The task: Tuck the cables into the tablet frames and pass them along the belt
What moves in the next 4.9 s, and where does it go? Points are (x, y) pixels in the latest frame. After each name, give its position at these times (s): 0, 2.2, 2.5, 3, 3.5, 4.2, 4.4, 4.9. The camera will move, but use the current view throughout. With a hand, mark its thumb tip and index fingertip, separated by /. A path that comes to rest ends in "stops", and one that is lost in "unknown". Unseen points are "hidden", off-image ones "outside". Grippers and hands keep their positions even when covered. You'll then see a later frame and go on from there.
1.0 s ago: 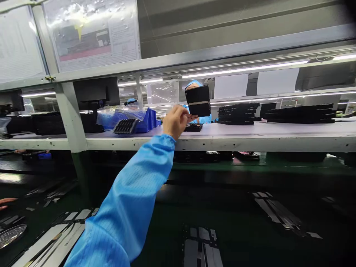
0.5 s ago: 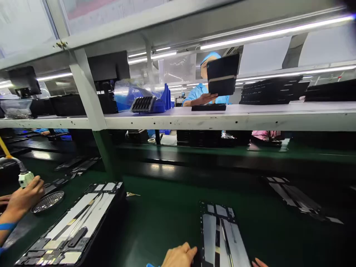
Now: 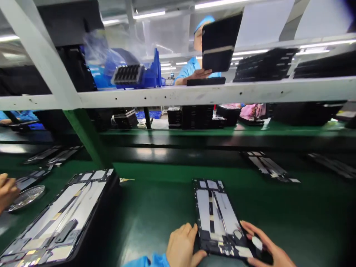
black tweezers with white band: hidden hidden (222, 245) (221, 247) (224, 249) (242, 258) (250, 254) (241, 258)

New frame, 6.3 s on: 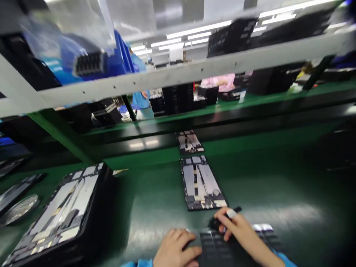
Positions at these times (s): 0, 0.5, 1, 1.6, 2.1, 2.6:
black tweezers with white band: (229, 214) (217, 216) (222, 196) (203, 187) (203, 188) (213, 190)
left hand: (199, 263)/(201, 251) (202, 258)/(207, 246) (199, 242)/(204, 233) (189, 213)/(192, 211) (188, 215)/(194, 210) (187, 213)/(194, 209)
right hand: (217, 213)/(217, 221) (205, 219)/(209, 224) (208, 197)/(213, 204) (193, 191)/(199, 194) (193, 191)/(198, 194) (204, 192)/(207, 196)

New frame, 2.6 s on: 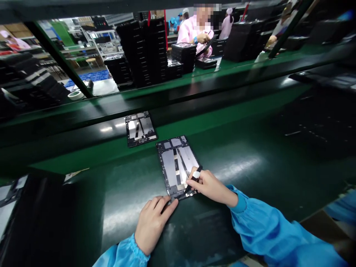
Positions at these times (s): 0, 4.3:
black tweezers with white band: (195, 177) (221, 213)
left hand: (169, 209)/(176, 201) (154, 195)/(151, 184)
right hand: (186, 181)/(190, 184) (223, 198)/(202, 208)

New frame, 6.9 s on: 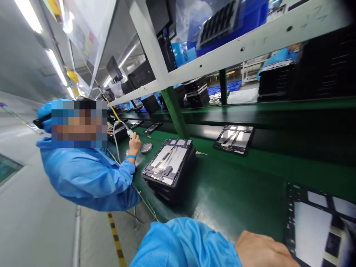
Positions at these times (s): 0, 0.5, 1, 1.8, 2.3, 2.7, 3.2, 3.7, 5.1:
left hand: outside outside outside outside outside outside outside outside (286, 266)/outside

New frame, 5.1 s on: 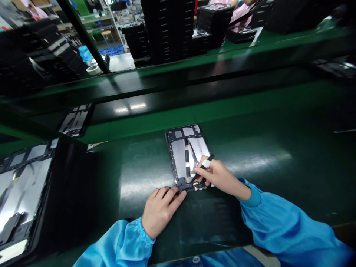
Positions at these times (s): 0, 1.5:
black tweezers with white band: (205, 165) (221, 166)
left hand: (176, 200)/(185, 191) (198, 202)/(196, 190)
right hand: (192, 170)/(197, 173) (209, 164)/(209, 167)

